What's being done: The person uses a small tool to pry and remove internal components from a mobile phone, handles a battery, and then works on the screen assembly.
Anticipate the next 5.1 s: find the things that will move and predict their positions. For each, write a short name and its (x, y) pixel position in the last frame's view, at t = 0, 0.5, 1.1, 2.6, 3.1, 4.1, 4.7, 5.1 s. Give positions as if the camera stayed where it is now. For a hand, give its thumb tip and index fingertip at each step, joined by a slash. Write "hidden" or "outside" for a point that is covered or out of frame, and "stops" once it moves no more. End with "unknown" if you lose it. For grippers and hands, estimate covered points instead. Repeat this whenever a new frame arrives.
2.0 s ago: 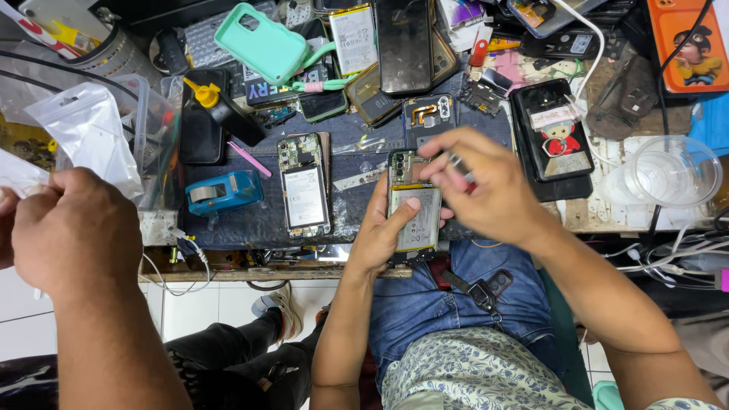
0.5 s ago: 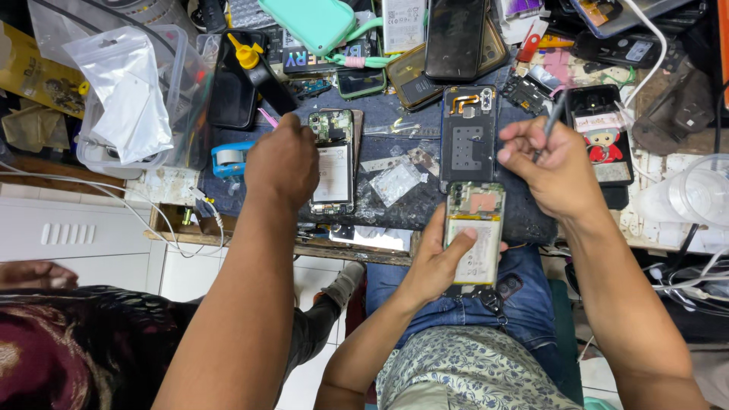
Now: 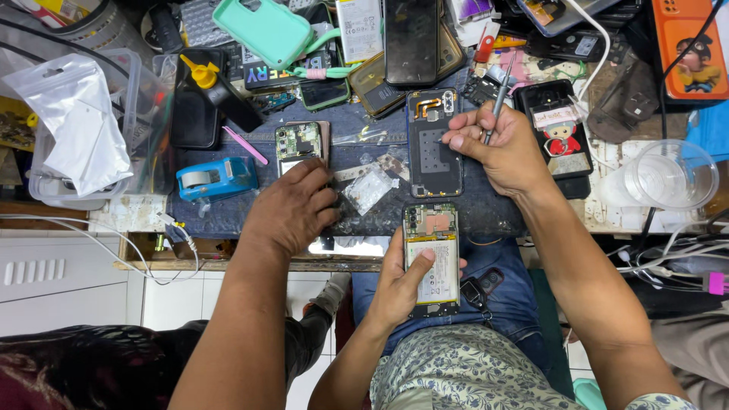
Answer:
opened phone with exposed battery: (432, 259) (433, 252) (433, 224) (451, 215) (453, 222) (468, 213) (438, 216) (440, 213)
precision screwdriver with red cap: (499, 100) (497, 105) (495, 182) (527, 174) (524, 168) (543, 175) (530, 197) (488, 216)
left hand: (429, 249)/(433, 225) (431, 243)/(435, 220) (433, 216)/(432, 198) (417, 204)/(420, 198) (417, 207)/(423, 201) (359, 147)/(352, 128) (443, 228)/(443, 204) (444, 233)/(438, 216)
right hand: (456, 141)/(484, 129) (455, 140)/(482, 126) (459, 219)/(488, 204) (478, 210)/(512, 205) (477, 212)/(512, 202) (496, 210)/(530, 203) (477, 201)/(512, 218) (463, 207)/(485, 217)

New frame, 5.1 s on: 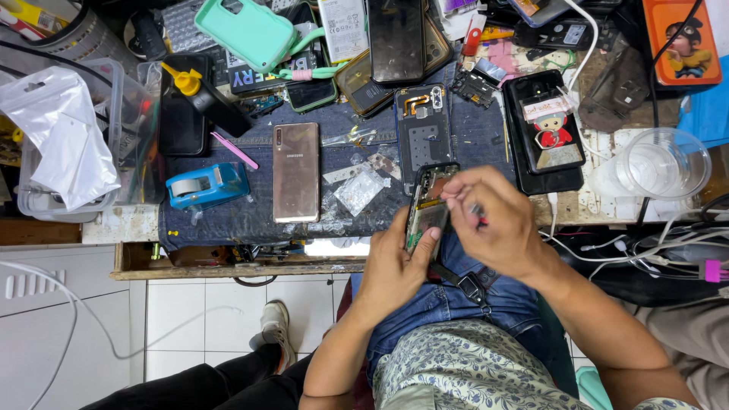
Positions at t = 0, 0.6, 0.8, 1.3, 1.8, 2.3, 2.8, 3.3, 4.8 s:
opened phone with exposed battery: (429, 212) (429, 226) (431, 228) (436, 228) (434, 229) (433, 228) (427, 225) (497, 188) (476, 177)
precision screwdriver with red cap: (478, 213) (506, 235) (522, 214) (507, 171) (500, 190) (468, 250) (506, 220) (551, 192) (481, 178)
left hand: (435, 231)/(429, 214) (434, 241)/(440, 218) (436, 243)/(440, 218) (441, 248)/(440, 222) (442, 241)/(443, 219) (440, 242)/(433, 223) (434, 233)/(429, 215) (370, 204)/(341, 181) (355, 208)/(341, 201)
right hand: (452, 205)/(475, 214) (452, 221)/(499, 239) (458, 219)/(506, 230) (453, 219)/(492, 207) (453, 212)/(490, 211) (454, 222)/(462, 226) (469, 223)/(497, 236) (514, 206)/(540, 223) (474, 181)/(480, 175)

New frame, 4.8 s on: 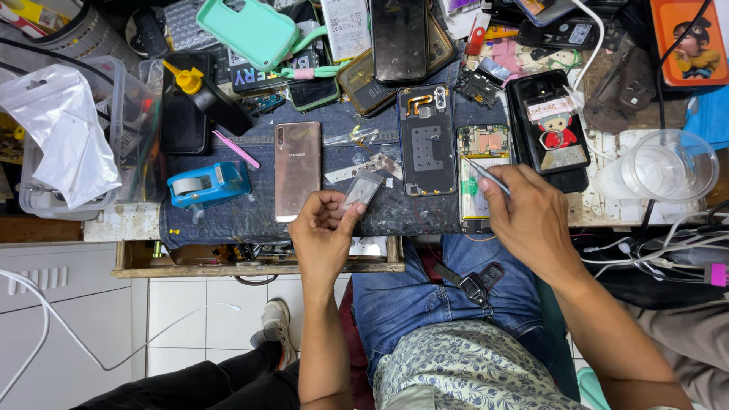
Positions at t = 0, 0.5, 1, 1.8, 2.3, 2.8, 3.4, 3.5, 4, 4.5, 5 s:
precision screwdriver with red cap: (490, 178) (480, 152) (524, 172) (463, 231) (481, 240) (478, 241) (477, 247) (475, 252) (479, 249) (506, 242) (516, 242)
small clear plastic parts bag: (360, 192) (358, 189) (358, 193) (426, 236) (446, 253) (443, 254) (448, 260) (446, 263) (446, 263) (471, 259) (478, 257)
left hand: (361, 206)/(346, 199) (357, 205)/(343, 198) (347, 202)/(341, 190) (412, 242)/(410, 232) (430, 258)/(431, 246) (441, 265)/(440, 247) (443, 255)/(440, 232) (443, 250)/(442, 235) (423, 230)/(422, 227) (410, 144)/(397, 127) (404, 151)/(394, 137)
right hand: (482, 181)/(489, 175) (476, 159)/(482, 146) (520, 170)/(525, 165) (452, 241)/(450, 220) (472, 251)/(467, 240) (465, 254)/(462, 243) (467, 261)/(465, 251) (466, 261)/(464, 253) (469, 261)/(468, 252) (494, 254)/(491, 241) (502, 252)/(499, 240)

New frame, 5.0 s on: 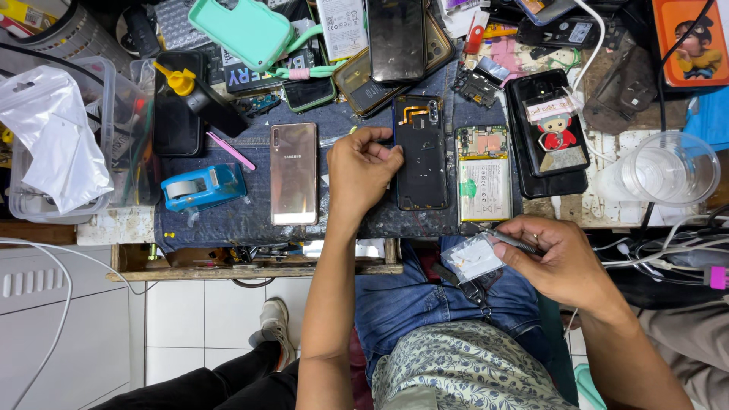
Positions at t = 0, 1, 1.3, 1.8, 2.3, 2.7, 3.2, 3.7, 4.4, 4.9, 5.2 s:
precision screwdriver with red cap: (513, 241) (518, 238) (503, 207) (457, 187) (446, 188) (453, 196) (451, 188) (493, 177) (505, 184) (467, 192) (459, 190)
small clear plastic parts bag: (474, 257) (479, 252) (460, 223) (414, 192) (421, 199) (419, 206) (423, 213) hidden hidden (420, 176) (418, 174)
left hand: (399, 151)/(389, 136) (410, 132)/(428, 123) (430, 195)/(427, 163) (410, 215)/(403, 203) (414, 210)/(416, 207) (418, 211)/(412, 216) (445, 224)/(428, 180) (408, 177)/(411, 159) (408, 164)/(413, 152) (418, 202)/(434, 155) (417, 201)/(431, 153)
right hand: (499, 252)/(495, 240) (503, 246)/(500, 236) (487, 219)/(482, 207) (435, 211)/(438, 180) (430, 212)/(429, 180) (433, 203)/(437, 181) (435, 202)/(439, 175) (472, 183)/(484, 161) (487, 190)/(495, 170) (456, 200)/(455, 183) (447, 196)/(446, 178)

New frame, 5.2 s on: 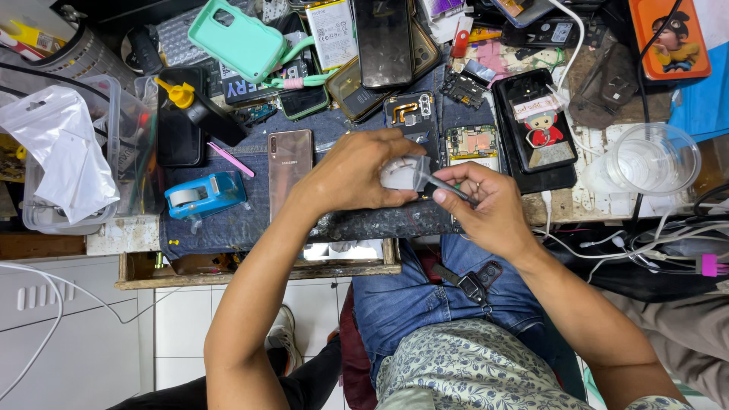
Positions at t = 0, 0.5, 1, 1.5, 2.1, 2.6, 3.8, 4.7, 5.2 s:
precision screwdriver with red cap: (448, 188) (456, 189) (474, 185) (476, 200) (389, 206) hidden (390, 206) stops
small clear plastic parts bag: (404, 173) (403, 170) (369, 159) (337, 147) stops
tiny orange flex cable: hidden hidden hidden hidden (397, 176) (417, 203) (431, 234) (437, 238) (433, 233)
left hand: (407, 200)/(418, 153) (407, 195)/(416, 148) (373, 177)/(367, 134) (395, 187)/(396, 175) (389, 183)/(387, 179) (407, 223)/(412, 208) (428, 247)/(431, 242) (432, 250)/(436, 244) (423, 244)/(427, 238)
right hand: (437, 194)/(435, 178) (448, 196)/(445, 181) (471, 190)/(473, 176) (468, 203)/(469, 188) (394, 224)/(382, 210) (429, 210)/(425, 182) (434, 233)/(436, 227) (443, 233)/(438, 235) (447, 231)/(435, 225)

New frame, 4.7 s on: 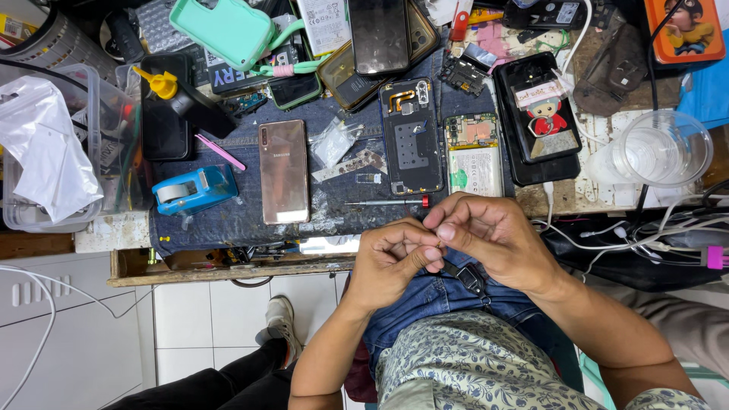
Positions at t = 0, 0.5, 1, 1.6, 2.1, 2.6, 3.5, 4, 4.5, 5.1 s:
opened phone with exposed battery: (474, 165) (474, 165) (474, 165) (474, 165) (474, 165) (474, 165) (474, 165) (472, 169) (480, 167) (460, 227)
tiny orange flex cable: (440, 238) (436, 233) (442, 231) (444, 235) (435, 235) (416, 212) (417, 231) (416, 215) (422, 199) (429, 229)
left hand: (435, 251)/(439, 245) (425, 244)/(429, 238) (432, 250)/(437, 242) (430, 253)/(436, 243) (429, 246)/(432, 222) (402, 222)/(410, 216) (406, 237)/(409, 228) (408, 227)/(409, 214) (412, 208)/(414, 197) (423, 238)/(423, 226)
right hand: (446, 233)/(441, 235) (451, 231)/(438, 225) (452, 225)/(448, 223) (451, 229)/(455, 225) (442, 237)/(445, 227) (464, 208)/(496, 171) (455, 214)/(495, 164) (456, 213)/(506, 145) (473, 188)/(496, 152) (475, 220)/(458, 197)

